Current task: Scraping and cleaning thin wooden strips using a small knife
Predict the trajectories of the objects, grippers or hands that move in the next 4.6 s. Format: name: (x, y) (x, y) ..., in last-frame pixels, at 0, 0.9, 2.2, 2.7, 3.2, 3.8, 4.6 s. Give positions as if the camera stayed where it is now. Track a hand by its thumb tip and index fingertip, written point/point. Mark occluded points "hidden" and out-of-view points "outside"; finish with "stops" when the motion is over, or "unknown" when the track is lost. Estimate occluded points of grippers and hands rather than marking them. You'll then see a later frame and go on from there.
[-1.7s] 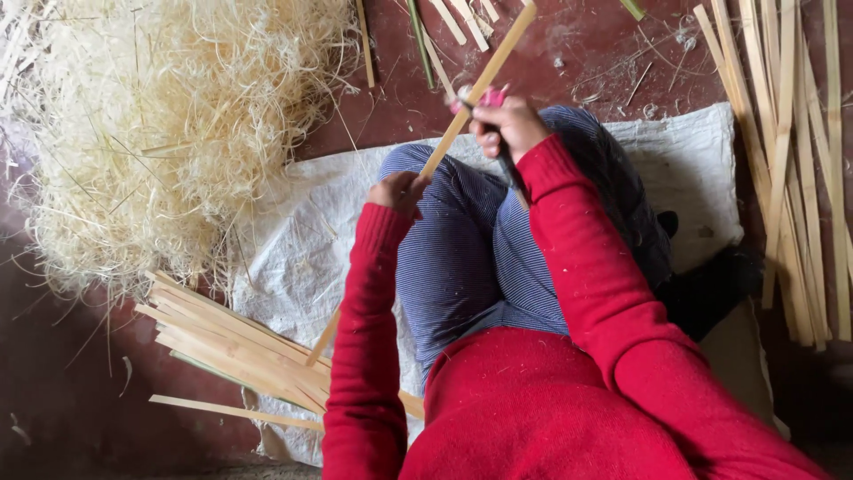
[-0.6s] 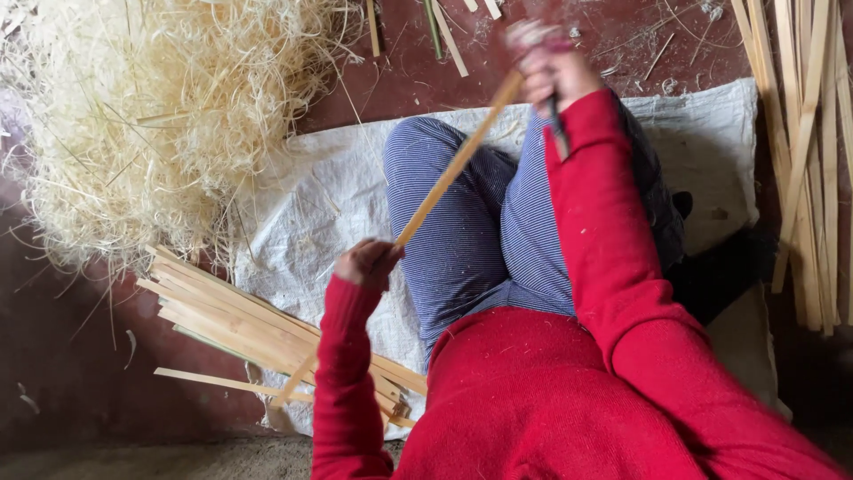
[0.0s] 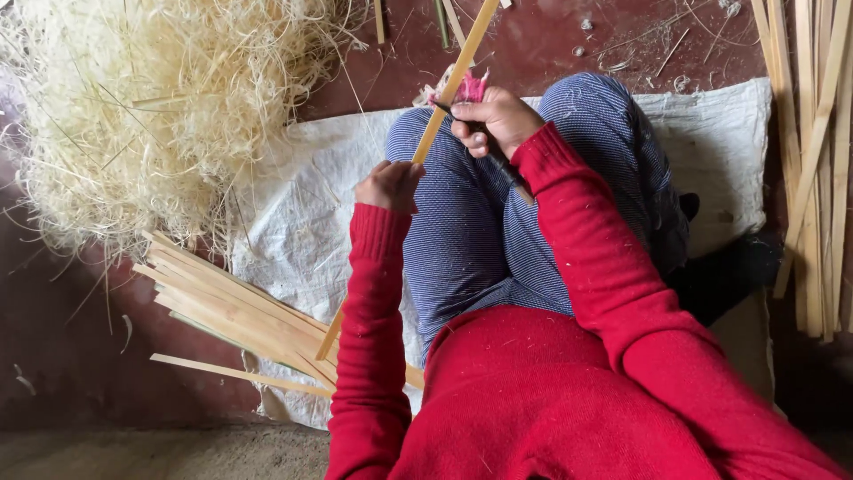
thin wooden strip: (413, 167) (310, 277) (488, 182) (475, 152) (469, 125) (451, 106) (457, 112)
small dark-handled knife: (490, 152) (602, 79) (532, 144) (522, 122) (517, 126) (510, 145) (508, 146)
left hand: (420, 168)/(422, 177) (294, 299)/(315, 298) (439, 52)/(425, 49) (460, 122)/(456, 115) (466, 125)/(473, 122) (452, 110)/(460, 112) (471, 119)/(460, 141)
right hand: (451, 112)/(434, 107) (590, 20)/(587, 20) (521, 55)/(482, 131) (488, 64)/(474, 66) (490, 75)/(473, 76) (470, 102)/(465, 106) (464, 113)/(459, 116)

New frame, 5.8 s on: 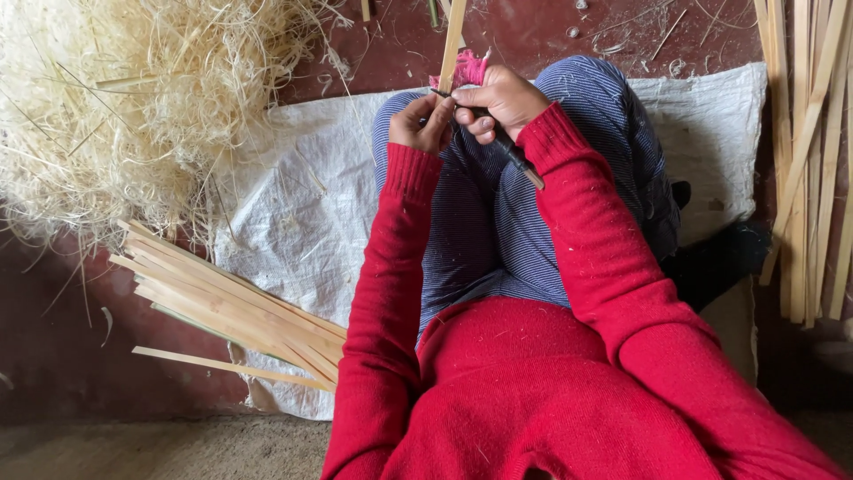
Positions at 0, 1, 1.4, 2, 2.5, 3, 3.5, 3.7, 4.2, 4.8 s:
thin wooden strip: (444, 93) (430, 177) (427, 149) (389, 187) (433, 164) (426, 149) (427, 147) (427, 139) (430, 144) (410, 202)
small dark-handled knife: (494, 131) (541, 78) (505, 121) (553, 74) (505, 114) (484, 147) (482, 150) (484, 143) (485, 147) (537, 92)
left hand: (451, 98)/(451, 122) (426, 184)/(431, 198) (429, 151)/(436, 162) (379, 195)/(393, 187) (439, 138)/(442, 136) (429, 126)/(435, 121) (428, 126)/(437, 141) (433, 123)/(435, 142) (433, 133)/(444, 141) (411, 201)/(423, 209)
right hand: (449, 93)/(444, 96) (518, 32)/(503, 24) (465, 84)/(456, 80) (548, 3)/(544, 20) (475, 71)/(485, 81) (440, 110)/(422, 109) (437, 114)/(418, 103) (435, 112)/(418, 107) (442, 109)/(427, 104) (501, 42)/(492, 33)

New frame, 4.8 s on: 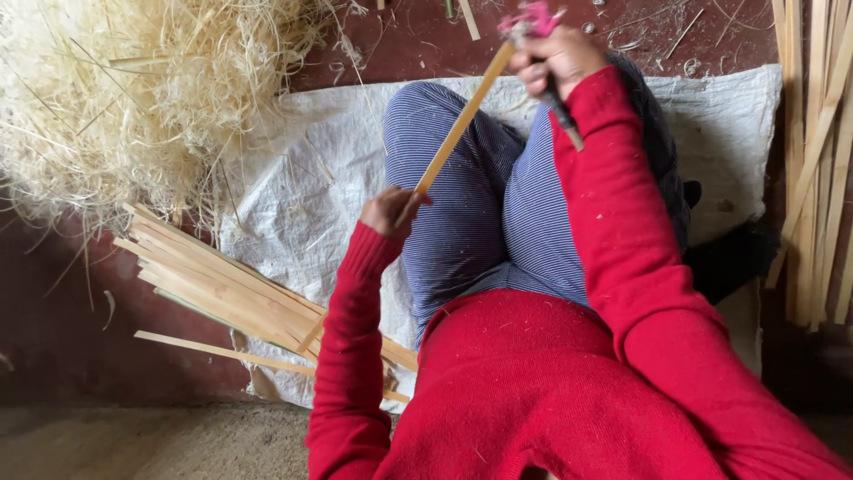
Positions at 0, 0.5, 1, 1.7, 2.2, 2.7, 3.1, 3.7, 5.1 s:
thin wooden strip: (417, 196) (410, 155) (423, 164) (372, 257) (244, 185) (434, 104) (524, 48) (512, 47) (468, 64)
small dark-handled knife: (548, 91) (506, 118) (501, 124) (562, 64) (518, 99) (519, 106) (520, 111) (518, 99) (501, 127)
left hand: (418, 194)/(429, 203) (418, 145)/(422, 154) (426, 169)/(430, 171) (382, 253)/(385, 251) (278, 143)/(281, 141) (429, 113)/(441, 89) (443, 142)/(447, 147) (450, 159)/(453, 141) (444, 117)/(456, 128)
right hand: (515, 39)/(506, 30) (476, 74)/(467, 71) (461, 91)/(446, 85) (551, 4)/(554, 13) (532, 1)/(480, 43) (501, 31)/(484, 96) (485, 65)/(489, 88) (486, 44)/(482, 39) (460, 94)/(444, 85)

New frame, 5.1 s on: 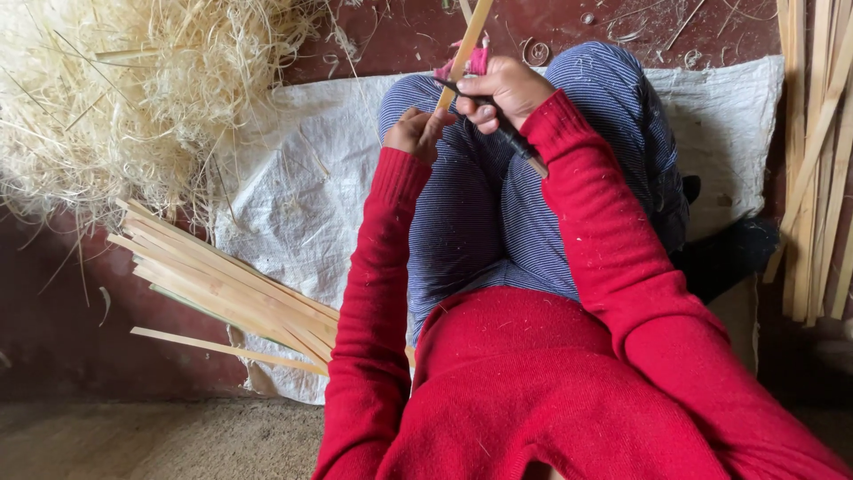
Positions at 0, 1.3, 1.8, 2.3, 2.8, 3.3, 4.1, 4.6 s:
thin wooden strip: (462, 56) (437, 122) (413, 78) (466, 78) (443, 54) (443, 57) (465, 94) (445, 62)
small dark-handled knife: (496, 120) (500, 114) (501, 125) (523, 88) (488, 128) (490, 125) (532, 81) (496, 123)
left hand: (439, 111)/(452, 122) (408, 200)/(420, 216) (398, 160)/(412, 165) (431, 165)/(439, 173) (419, 151)/(428, 154) (423, 144)/(424, 148) (440, 170)/(447, 182) (429, 138)/(438, 150)
right hand: (454, 87)/(439, 78) (455, 84)/(442, 75) (460, 80)/(442, 71) (490, 46)/(477, 43) (450, 94)/(450, 94) (452, 87)/(445, 86) (503, 38)/(507, 34) (455, 90)/(451, 91)

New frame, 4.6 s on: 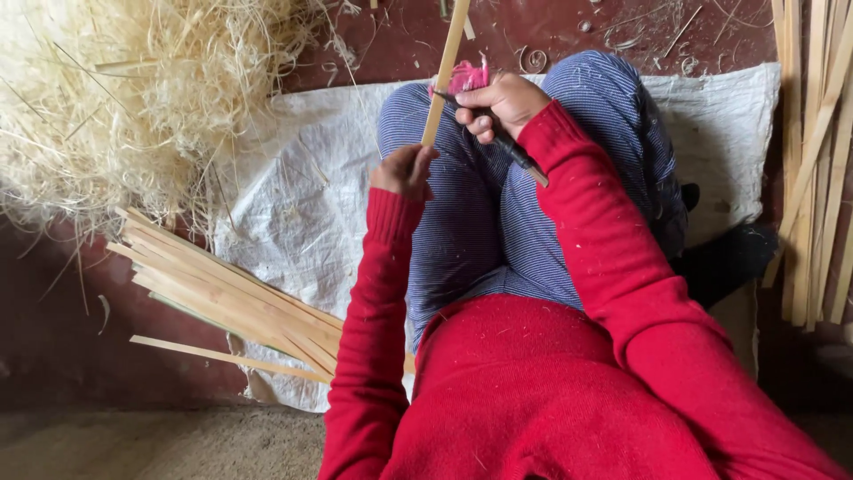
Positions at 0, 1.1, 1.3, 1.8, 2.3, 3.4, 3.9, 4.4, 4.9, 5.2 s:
thin wooden strip: (445, 72) (427, 64) (439, 75) (451, 133) (420, 95) (440, 118) (413, 78) (413, 72) (449, 121) (415, 137)
small dark-handled knife: (496, 132) (479, 152) (491, 136) (541, 84) (492, 129) (509, 105) (470, 154) (470, 156) (522, 102) (562, 61)
left hand: (429, 147)/(438, 159) (417, 134)/(427, 144) (427, 148)/(437, 158) (421, 212)/(429, 221) (407, 173)/(415, 184) (406, 195)/(411, 204) (403, 158)/(414, 169) (413, 156)/(418, 160) (426, 200)/(432, 207) (406, 214)/(406, 216)
right hand: (455, 99)/(451, 100) (435, 118)/(416, 116) (448, 101)/(441, 101) (510, 34)/(506, 29) (458, 82)/(447, 77) (470, 68)/(460, 56) (420, 130)/(412, 128) (430, 119)/(421, 119) (485, 55)/(484, 51) (553, 3)/(554, 11)

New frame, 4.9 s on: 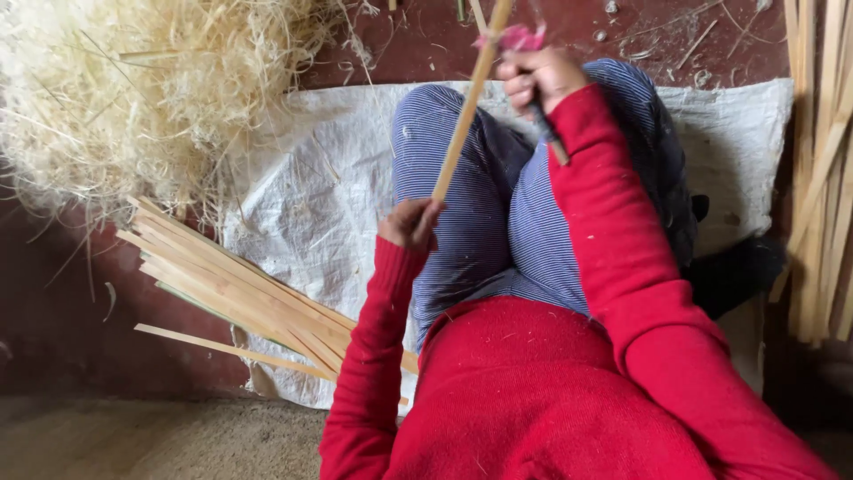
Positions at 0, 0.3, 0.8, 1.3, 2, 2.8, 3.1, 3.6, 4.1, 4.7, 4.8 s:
thin wooden strip: (464, 123) (429, 138) (439, 76) (460, 123) (315, 204) (255, 301) (253, 296) hidden hidden hidden hidden
small dark-handled knife: (533, 107) (574, 68) (474, 159) (532, 108) (563, 86) (572, 95) (559, 121) (534, 130) (580, 100) (722, 218) (729, 229)
left hand: (435, 201)/(440, 208) (415, 214)/(414, 216) (423, 143)/(432, 155) (424, 196)/(431, 209) (322, 240)/(321, 225) (257, 305)/(221, 312) (367, 195)/(332, 175) (374, 64)/(366, 27) (434, 107)/(388, 80) (636, 87)/(601, 45) (629, 63)/(600, 42)
right hand: (498, 59)/(497, 55) (567, 10)/(567, 19) (429, 134)/(431, 130) (495, 68)/(489, 52) (560, 2)/(554, 22) outside/(550, 35) (569, 2)/(531, 67) (534, 24)/(463, 63) outside/(576, 34) (787, 142)/(744, 127) (798, 156)/(756, 151)

